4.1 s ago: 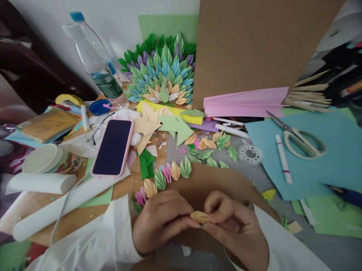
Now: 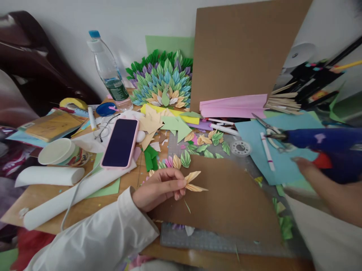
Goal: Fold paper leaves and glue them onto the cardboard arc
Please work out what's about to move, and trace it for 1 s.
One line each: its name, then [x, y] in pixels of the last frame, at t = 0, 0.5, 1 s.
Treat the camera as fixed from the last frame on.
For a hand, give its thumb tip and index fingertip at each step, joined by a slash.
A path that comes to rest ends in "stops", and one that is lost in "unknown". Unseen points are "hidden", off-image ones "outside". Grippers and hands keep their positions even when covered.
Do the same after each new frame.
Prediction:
blue hot glue gun: hidden [266, 191] [255, 194]

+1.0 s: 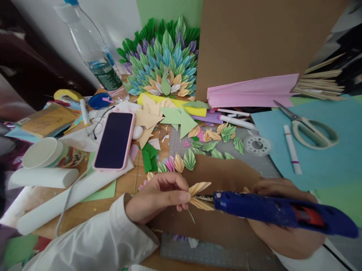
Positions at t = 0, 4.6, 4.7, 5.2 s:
orange pleated paper leaf: [199, 196] [203, 215] [203, 220] [208, 231]
blue hot glue gun: [280, 212] outside stops
left hand: [191, 196]/[187, 198] [195, 216]/[188, 214] [197, 222]/[189, 218] [200, 228]/[193, 227]
right hand: [242, 191]/[259, 198] [272, 266]/[289, 204] [213, 264]/[222, 192] [208, 258]/[205, 218]

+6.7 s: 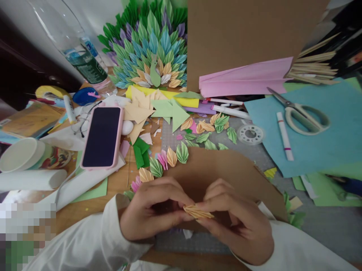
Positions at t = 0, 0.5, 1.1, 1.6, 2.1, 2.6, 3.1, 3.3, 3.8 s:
orange pleated paper leaf: [197, 212] [193, 212] [197, 213] [197, 213] [199, 219] [207, 211] [207, 198] [209, 198] [203, 168]
left hand: [192, 218]/[196, 209] [192, 218]/[196, 210] [192, 219]/[195, 209] [191, 218]/[196, 210] [197, 228]/[199, 216] [203, 219]/[201, 208] [208, 207]/[201, 205] [214, 209]/[204, 207] [197, 168]/[195, 170]
right hand: [200, 217]/[196, 212] [201, 214]/[194, 214] [205, 218]/[204, 215] [206, 214]/[207, 217] [208, 217]/[198, 208] [206, 213]/[209, 216] [213, 202]/[214, 204] [214, 203]/[217, 205] [216, 185]/[212, 176]

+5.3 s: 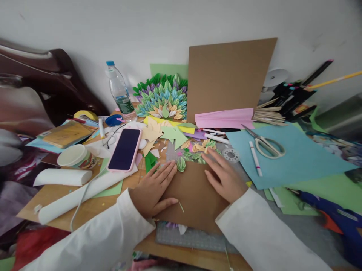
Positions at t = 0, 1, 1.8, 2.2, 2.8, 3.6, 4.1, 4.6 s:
orange pleated paper leaf: hidden [182, 195] [181, 242] [193, 216] [188, 186] [193, 169] [190, 171] [185, 171]
brown cardboard arc with leaves: [193, 194] [195, 195] [195, 195] [195, 195] [195, 195] [191, 195] [189, 203] [191, 199]
left hand: [177, 203]/[180, 168] [179, 205]/[181, 185] [163, 238]/[192, 227] [185, 212]/[192, 213] [186, 181]/[189, 178] [153, 175]/[154, 171] [155, 183]/[148, 189] [153, 173]/[160, 173]
right hand: [208, 170]/[201, 155] [216, 208]/[190, 193] [220, 228]/[219, 225] [204, 225]/[197, 221] [196, 193]/[188, 190] [198, 174]/[196, 176] [195, 176]/[192, 177] [192, 183]/[183, 173]

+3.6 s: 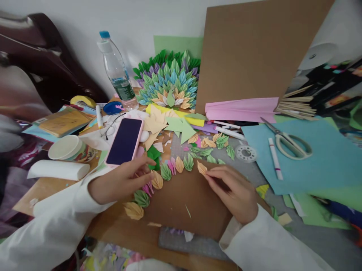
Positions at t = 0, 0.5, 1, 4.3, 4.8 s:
orange pleated paper leaf: [202, 169] [198, 170] [193, 169] [185, 188] [186, 196]
blue hot glue gun: [346, 212] [346, 212] [346, 212] [346, 212] [307, 197]
brown cardboard arc with leaves: [199, 199] [197, 208] [205, 208] stops
left hand: [156, 174]/[157, 168] [158, 183]/[150, 188] [156, 174]/[164, 173] [187, 187]/[189, 183] [187, 198]/[193, 194]
right hand: [208, 175]/[206, 177] [204, 177]/[201, 178] [200, 184]/[190, 172] unknown

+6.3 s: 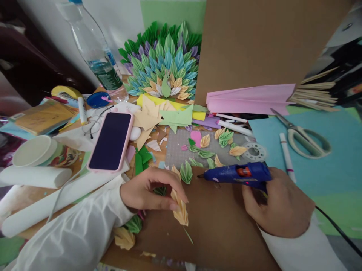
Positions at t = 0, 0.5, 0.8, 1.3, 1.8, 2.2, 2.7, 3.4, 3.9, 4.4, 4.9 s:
orange pleated paper leaf: [180, 209] [180, 210] [180, 210] [180, 211] [181, 210] [179, 198] [200, 169] [202, 172] stops
blue hot glue gun: [242, 175] [241, 175] [239, 174] [241, 175] [249, 173] [257, 172] [242, 180] [242, 179] stops
light green pleated paper leaf: [206, 154] [206, 154] [206, 154] [206, 154] [206, 154] [206, 154] [206, 154] [206, 154] [206, 154] [206, 154] [197, 156]
left hand: [181, 211]/[187, 205] [182, 211]/[187, 206] [180, 212]/[187, 207] [181, 212]/[188, 209] [181, 211]/[189, 208] [173, 195]/[180, 194] [201, 166]/[201, 161] [207, 169]/[207, 172] [200, 198]/[214, 169] [203, 183]/[210, 171] [202, 153]/[209, 154]
right hand: [247, 177]/[247, 173] [248, 177]/[247, 173] [248, 176]/[248, 174] [249, 177]/[249, 174] [250, 176]/[254, 172] [252, 178]/[265, 179] [243, 188]/[254, 185] [244, 188]/[253, 186] [243, 188]/[252, 183] [242, 188]/[249, 179] [243, 188]/[250, 180]

